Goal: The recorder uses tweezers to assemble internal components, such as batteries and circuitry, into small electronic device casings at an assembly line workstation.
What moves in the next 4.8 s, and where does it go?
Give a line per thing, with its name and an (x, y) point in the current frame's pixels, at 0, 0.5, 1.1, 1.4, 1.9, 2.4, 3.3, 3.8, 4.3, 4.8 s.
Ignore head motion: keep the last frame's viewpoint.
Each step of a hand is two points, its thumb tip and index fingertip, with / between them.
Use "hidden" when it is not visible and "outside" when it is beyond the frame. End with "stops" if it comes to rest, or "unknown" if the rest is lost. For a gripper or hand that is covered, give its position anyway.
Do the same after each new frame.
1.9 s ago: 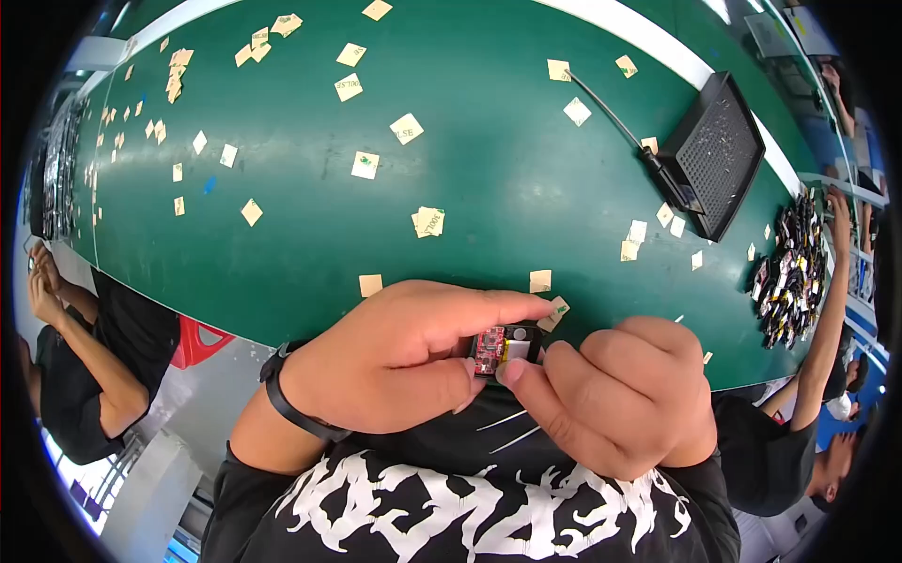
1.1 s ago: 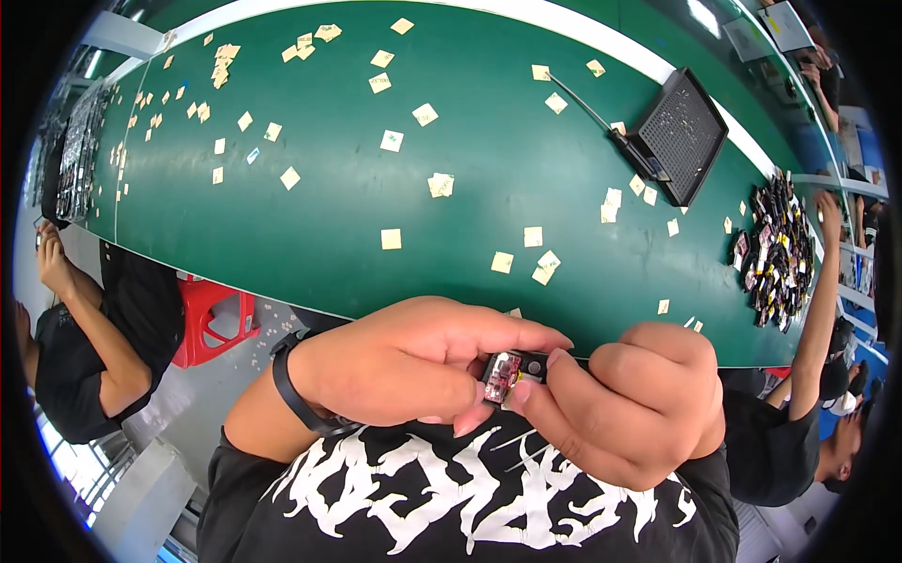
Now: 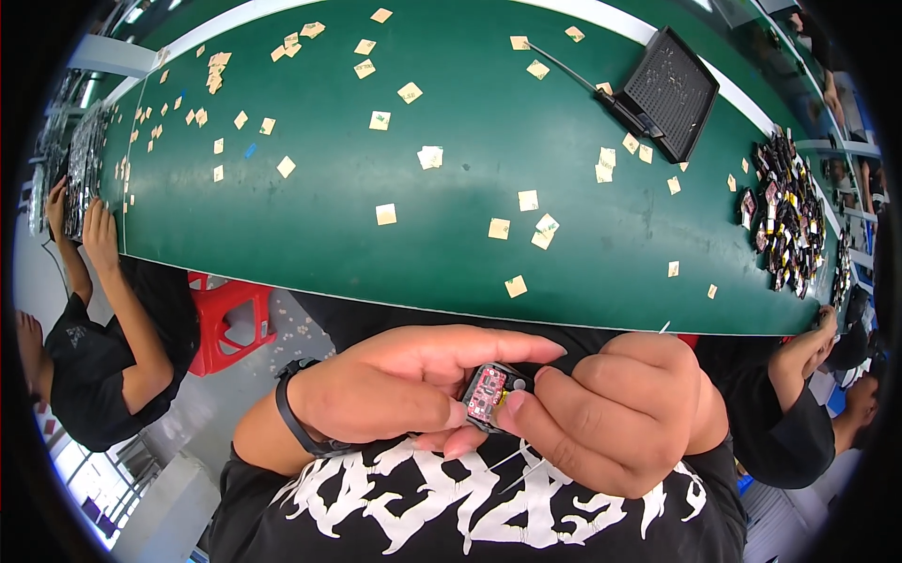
black watch casing with red circuit board: (498, 397) (491, 391) (490, 385) (493, 385) (492, 395) (489, 403) (495, 386) (491, 379) (492, 377) (485, 376)
metal tweezers: (519, 463) (518, 457) (590, 390) (537, 430) (531, 493) (523, 496) (573, 395) (523, 401) stops
left hand: (455, 431)/(537, 355) (439, 428)/(528, 355) (440, 423)/(532, 336) (433, 436)/(521, 338) (435, 435)/(527, 338) (437, 442)/(521, 345) (446, 421)/(534, 337) (454, 420)/(514, 330) (456, 418)/(522, 323) (461, 420)/(518, 320)
right hand: (532, 406)/(528, 397) (531, 402)/(522, 391) (609, 388)/(601, 336) (566, 404)/(557, 375) (531, 413)/(527, 405) (506, 421)/(519, 413) (595, 400)/(599, 361) (574, 408)/(564, 379) (565, 407)/(564, 384) (560, 400)/(561, 377)

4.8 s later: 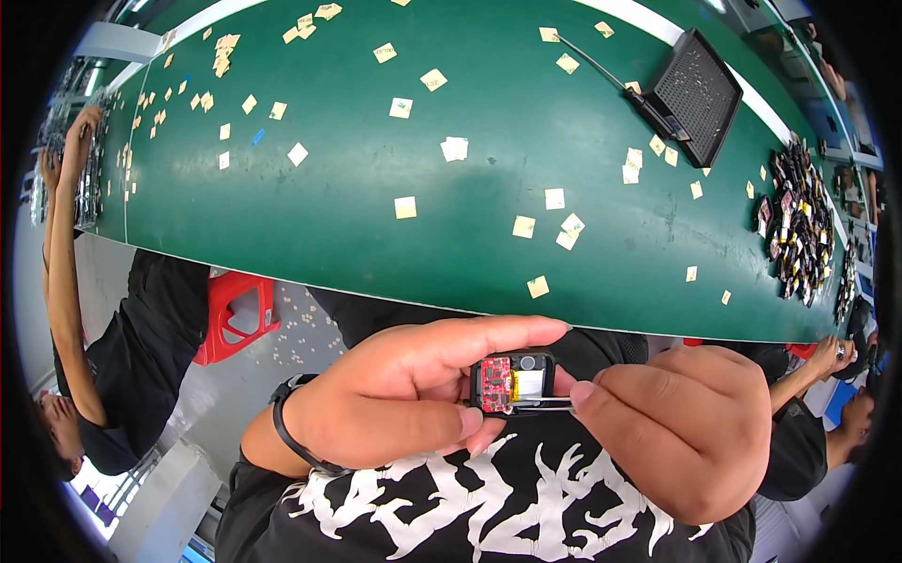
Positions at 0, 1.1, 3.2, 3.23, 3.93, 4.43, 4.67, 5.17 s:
metal tweezers: (550, 404) (543, 496) (543, 403) (543, 403) (539, 402) (535, 403) (537, 406) (552, 406)
left hand: (487, 427)/(547, 324) (478, 440)/(550, 348) (485, 415)/(545, 324) (485, 414)/(543, 325) (482, 412)/(542, 327) (480, 416)/(545, 329) stops
right hand: (587, 408)/(593, 387) (564, 416)/(542, 401) (597, 422)/(577, 382) (596, 421)/(577, 382) (592, 427)/(571, 380) (596, 419)/(574, 385) (601, 424)/(577, 391) (609, 419)/(593, 392)

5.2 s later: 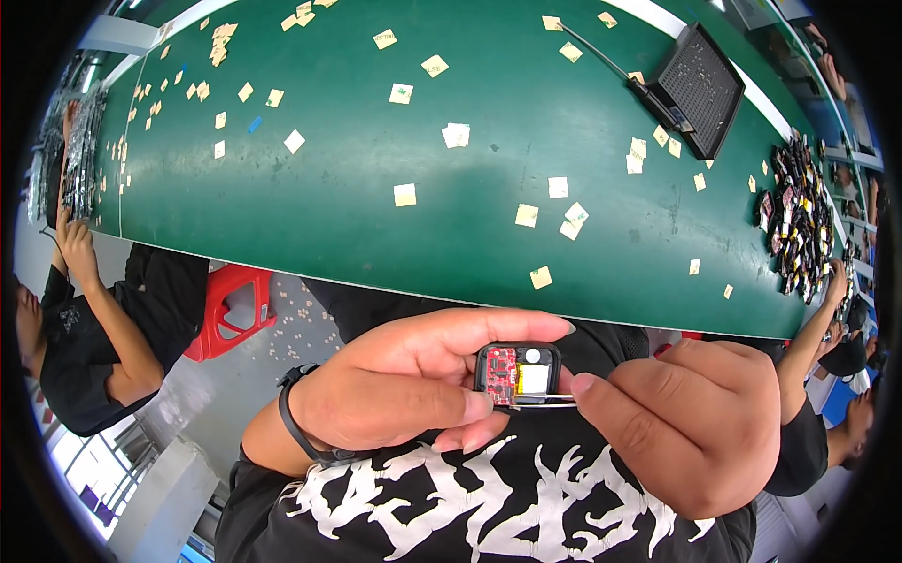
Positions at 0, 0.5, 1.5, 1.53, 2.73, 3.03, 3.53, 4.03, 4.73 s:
left hand: (482, 412)/(548, 324) (477, 432)/(550, 330) (479, 436)/(540, 334) (478, 436)/(539, 335) (472, 420)/(535, 307) (470, 414)/(529, 309) (470, 412)/(536, 308) (484, 416)/(536, 311) (484, 432)/(532, 329)
right hand: (613, 413)/(597, 386) (614, 414)/(613, 389) (581, 399)/(588, 390) (580, 400)/(587, 391) (585, 414)/(593, 389) (585, 424)/(592, 393) (606, 418)/(609, 393) (580, 407)/(585, 391) (595, 428)/(585, 394)

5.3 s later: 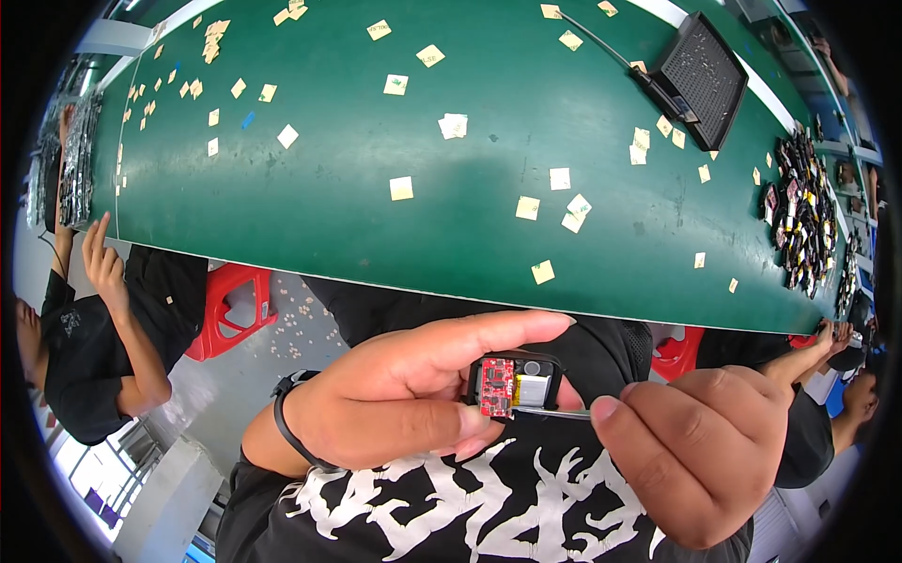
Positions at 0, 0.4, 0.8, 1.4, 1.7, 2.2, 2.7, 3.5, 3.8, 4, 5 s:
metal tweezers: (562, 414) (546, 418) (544, 423) (534, 426) (535, 426) (532, 426) (532, 426) (529, 423) stops
left hand: (492, 426)/(544, 316) (489, 429)/(542, 326) (494, 431)/(549, 329) (487, 435)/(540, 333) (492, 436)/(544, 334) (480, 448)/(542, 340) (470, 455)/(542, 352) (473, 445)/(541, 349) (472, 450)/(541, 344) (471, 449)/(541, 344) (482, 440)/(542, 349)
right hand: (615, 438)/(615, 401) (595, 434)/(587, 405) (616, 458)/(595, 414) (605, 448)/(587, 416) (609, 448)/(587, 417) (598, 455)/(573, 417) (606, 455)/(585, 412) (581, 440)/(566, 413) (582, 427)/(578, 404) (570, 416)/(574, 399) (585, 442)/(566, 410)

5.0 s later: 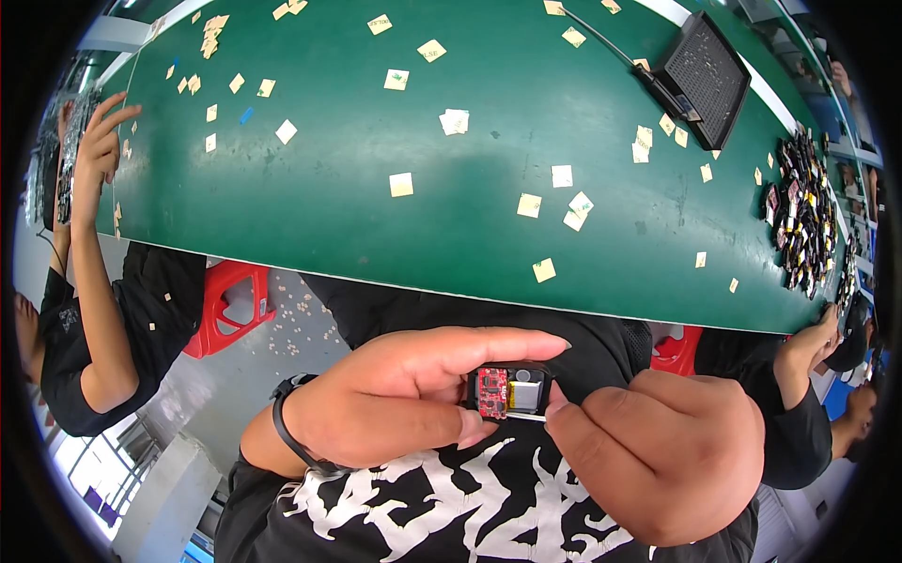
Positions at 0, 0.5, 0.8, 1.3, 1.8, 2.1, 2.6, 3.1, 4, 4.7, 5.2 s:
black watch casing with red circuit board: (509, 391) (492, 368) (495, 380) (494, 396) (495, 394) (490, 387) (482, 377) stops
metal tweezers: (530, 417) (539, 399) (567, 412) (548, 443) (517, 440) (521, 430) (520, 407) (537, 402) (518, 413) stops
left hand: (483, 440)/(543, 347) (495, 394)/(529, 314) (481, 404)/(520, 326) (454, 416)/(519, 322) (461, 419)/(521, 310) (453, 421)/(513, 312) (452, 427)/(508, 313) (452, 429)/(512, 302) (445, 433)/(513, 313) (438, 435)/(514, 314) (439, 432)/(521, 320)
right hand: (587, 441)/(568, 409) (596, 428)/(586, 394) (562, 427)/(581, 378) (537, 427)/(537, 398) (551, 420)/(520, 396) (529, 404)/(517, 384) (513, 407)/(516, 371) (574, 408)/(586, 382) (560, 412)/(552, 403) (592, 400)/(576, 395) (581, 389)/(566, 397)

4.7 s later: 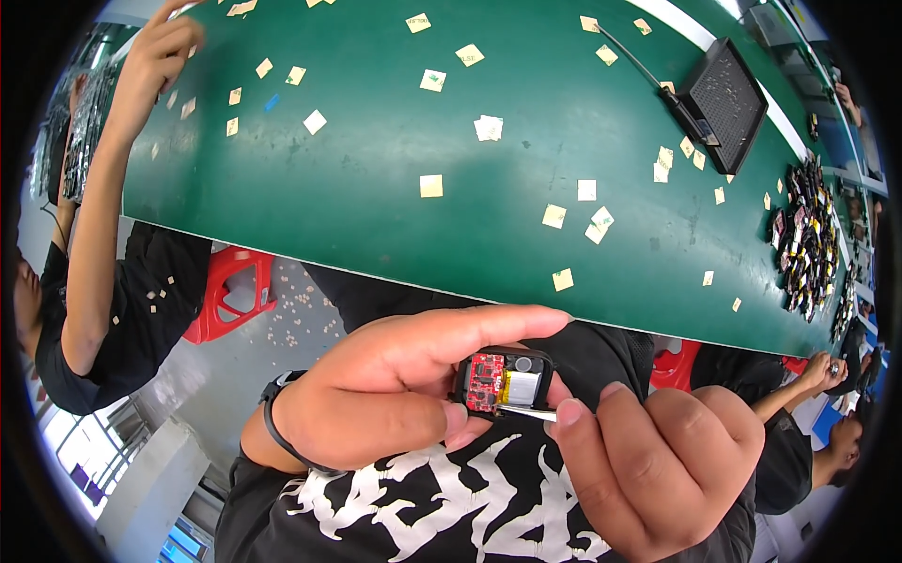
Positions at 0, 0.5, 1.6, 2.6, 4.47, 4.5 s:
black watch casing with red circuit board: (505, 383) (507, 384) (503, 395) (489, 383) (263, 163) (246, 160)
metal tweezers: (536, 412) (531, 415) (527, 420) (508, 424) hidden hidden
left hand: (460, 435)/(535, 320) (461, 432)/(540, 326) (465, 434)/(552, 329) (468, 407)/(546, 315) (256, 186)/(253, 142) (237, 177)/(233, 138)
right hand: (607, 406)/(596, 400) (596, 395)/(587, 401) (599, 434)/(584, 414) (544, 426)/(558, 411) (718, 262)/(732, 246) (732, 261)/(745, 249)

